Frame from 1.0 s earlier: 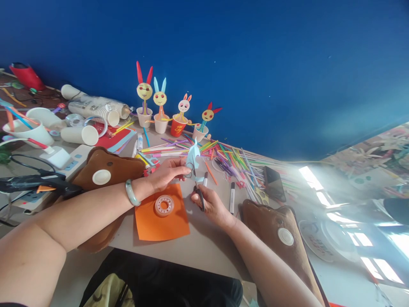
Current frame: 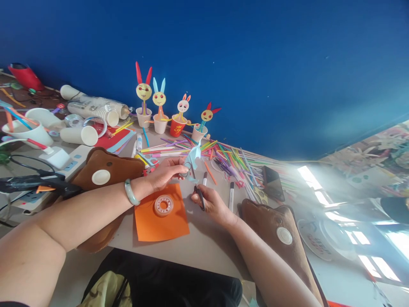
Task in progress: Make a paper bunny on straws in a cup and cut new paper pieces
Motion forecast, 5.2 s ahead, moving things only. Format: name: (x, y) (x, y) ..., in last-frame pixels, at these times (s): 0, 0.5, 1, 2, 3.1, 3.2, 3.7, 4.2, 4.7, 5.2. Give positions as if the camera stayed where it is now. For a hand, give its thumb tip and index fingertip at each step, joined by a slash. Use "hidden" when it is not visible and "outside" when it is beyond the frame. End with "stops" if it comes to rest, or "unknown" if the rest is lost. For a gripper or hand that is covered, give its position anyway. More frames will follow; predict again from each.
black-handled scissors: (197, 185) (197, 185) (197, 185) (197, 185) (197, 185) (197, 185) (207, 179) (199, 184) (204, 182) (203, 182)
light blue paper piece with drawn circles: (192, 159) (193, 159) (193, 159) (186, 162) (181, 159) (180, 157) (186, 169) (189, 188) (194, 182) (196, 183)
left hand: (191, 169)/(186, 171) (190, 169)/(185, 170) (189, 168)/(184, 171) (186, 165)/(181, 168) (184, 161)/(179, 167) (184, 160)/(179, 165) (191, 172)/(187, 174) (191, 195)/(189, 193) (192, 184)/(189, 180) (194, 182)/(191, 180)
right hand: (189, 193)/(198, 200) (189, 193)/(199, 199) (189, 194)/(202, 199) (190, 194)/(203, 200) (190, 194)/(203, 201) (190, 194)/(203, 201) (196, 185)/(203, 191) (193, 192)/(202, 193) (194, 188)/(202, 191) (195, 188)/(202, 191)

